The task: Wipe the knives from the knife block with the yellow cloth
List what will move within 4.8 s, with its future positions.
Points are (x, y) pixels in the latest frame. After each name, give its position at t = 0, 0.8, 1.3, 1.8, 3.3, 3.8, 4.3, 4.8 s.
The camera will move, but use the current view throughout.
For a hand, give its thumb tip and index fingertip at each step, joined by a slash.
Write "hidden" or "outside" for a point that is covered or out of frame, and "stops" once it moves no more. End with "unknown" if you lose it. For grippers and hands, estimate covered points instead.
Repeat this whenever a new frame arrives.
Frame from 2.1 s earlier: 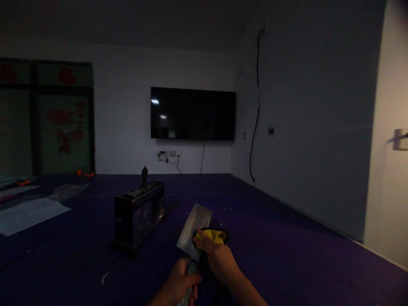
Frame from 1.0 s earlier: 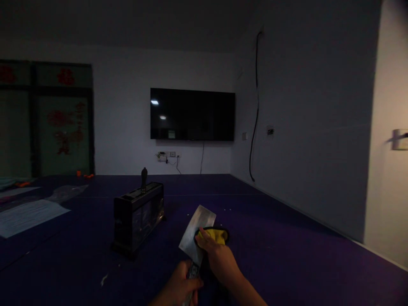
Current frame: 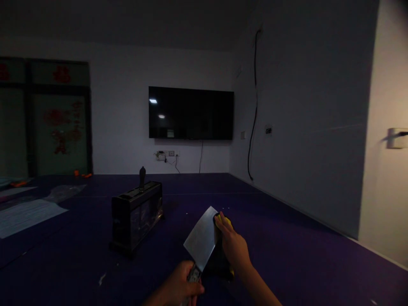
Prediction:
yellow cloth with black trim: (224, 231) (209, 240) (209, 240) (216, 235) (222, 230) (218, 232) (220, 230) (227, 228)
left hand: (206, 291)/(200, 279) (204, 283)/(201, 280) (204, 282)/(200, 287) (203, 285)/(201, 275) (207, 292)/(201, 277) (206, 288)/(200, 276) (208, 293)/(205, 280) (209, 293)/(201, 282)
right hand: (227, 235)/(214, 219) (202, 267)/(186, 248) (200, 265)/(184, 251) (209, 243)/(198, 232) (220, 236)/(208, 222) (214, 240)/(202, 227) (217, 238)/(206, 224) (227, 233)/(217, 216)

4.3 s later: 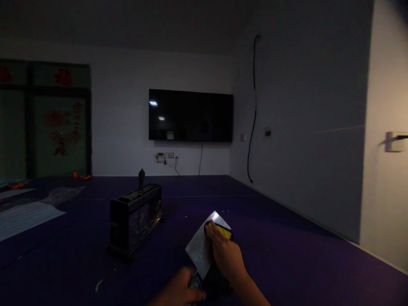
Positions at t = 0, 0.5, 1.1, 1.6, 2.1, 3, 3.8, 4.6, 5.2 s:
yellow cloth with black trim: (220, 234) (227, 232) (213, 242) (225, 232) (216, 237) (219, 236) (215, 241) (230, 230) (225, 234)
right hand: (217, 242)/(205, 227) (226, 237)/(217, 220) (199, 258)/(188, 242) (222, 237)/(212, 222) (209, 249)/(196, 235) (216, 243)/(203, 232) (209, 250)/(195, 239) (231, 234)/(220, 217) (221, 240)/(208, 225)

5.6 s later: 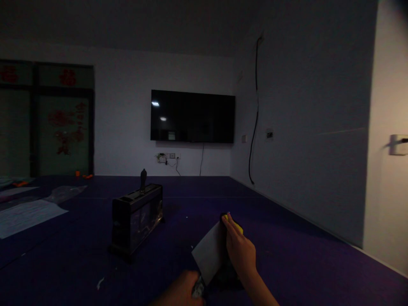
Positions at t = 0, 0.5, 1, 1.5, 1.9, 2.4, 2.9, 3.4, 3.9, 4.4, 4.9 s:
steel cleaver: (210, 253) (207, 252) (207, 251) (203, 245) (203, 246) (204, 248) (202, 246) (201, 245) (195, 241) (187, 240) (193, 241)
yellow cloth with black trim: (233, 231) (232, 231) (229, 232) (215, 248) (213, 249) (221, 241) (216, 248) (212, 248) (214, 249) (216, 249) (220, 245)
left hand: (201, 305)/(203, 292) (199, 301)/(199, 290) (201, 301)/(202, 285) (202, 294)/(204, 280) (205, 293)/(203, 278) (201, 297)/(201, 280) (203, 292)/(202, 280) (204, 289)/(201, 281) (206, 284)/(200, 284) (197, 268)/(195, 275) (202, 276)/(195, 273)
right hand: (233, 234)/(222, 217) (232, 234)/(222, 219) (228, 238)/(217, 222) (202, 262)/(187, 248) (197, 266)/(183, 254) (211, 247)/(199, 236) (202, 261)/(188, 248) (199, 266)/(184, 257) (202, 265)/(186, 260) (203, 265)/(188, 262) (211, 252)/(198, 241)

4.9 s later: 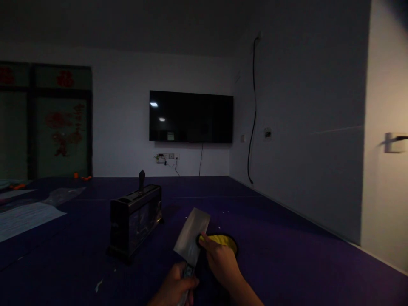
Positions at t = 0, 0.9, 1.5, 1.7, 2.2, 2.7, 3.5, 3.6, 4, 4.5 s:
steel cleaver: (192, 241) (198, 246) (185, 228) (184, 227) (190, 231) (200, 233) (195, 236) (192, 234) (190, 233) (188, 233)
yellow cloth with black trim: (219, 245) (226, 244) (224, 258) (221, 265) (214, 276) (218, 274) (217, 273) (217, 270) (213, 241) (210, 242)
left hand: (201, 276)/(194, 274) (201, 295)/(195, 285) (189, 260)/(192, 266) (187, 257)/(183, 260) (184, 256)/(174, 254) (191, 259)/(183, 256) (193, 261)/(189, 277) (190, 259)/(188, 275) stops
right hand: (210, 252)/(197, 242) (228, 238)/(218, 224) (228, 236)/(220, 225) (223, 235)/(216, 229) (202, 240)/(200, 251) (210, 234)/(216, 249) (212, 232)/(208, 248) (215, 230)/(209, 239) (210, 248)/(200, 238) (206, 253)/(192, 242)

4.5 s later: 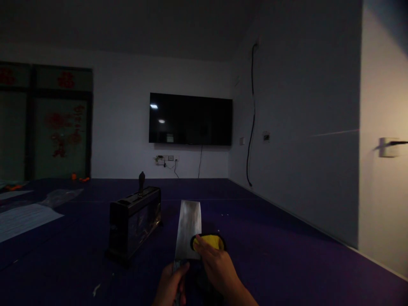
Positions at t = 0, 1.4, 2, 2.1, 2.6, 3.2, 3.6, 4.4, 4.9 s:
right hand: (205, 256)/(191, 245) (209, 262)/(189, 246) (206, 264)/(188, 253) (206, 264)/(188, 253) (212, 255)/(195, 242) (208, 262)/(190, 251) (214, 251)/(198, 239) stops

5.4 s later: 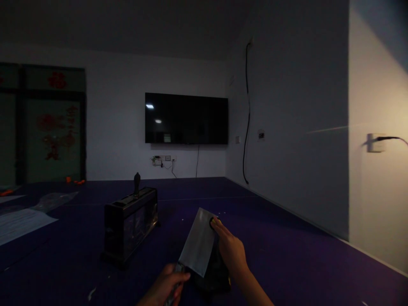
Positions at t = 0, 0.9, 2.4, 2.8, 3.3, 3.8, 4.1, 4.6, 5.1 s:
steel cleaver: (197, 247) (189, 238) (195, 243) (195, 244) (200, 249) (197, 246) (192, 241) (186, 237) (190, 239)
yellow cloth with black trim: (217, 247) (210, 239) (214, 238) (212, 239) (219, 236) (215, 234) (209, 241) (204, 245) (207, 243)
left hand: (188, 269)/(183, 274) (185, 263)/(182, 275) (189, 271)/(186, 278) (190, 271)/(188, 276) (192, 275)/(186, 275) (191, 272)/(187, 276) (188, 268)/(185, 278) (183, 259)/(182, 274) (187, 265)/(185, 278)
right hand: (225, 239)/(210, 224) (211, 249)/(195, 237) (213, 248)/(199, 235) (210, 249)/(197, 238) (222, 240)/(210, 221) (218, 245)/(204, 227) (207, 255)/(191, 241) (196, 268)/(179, 261) (205, 258)/(188, 246)

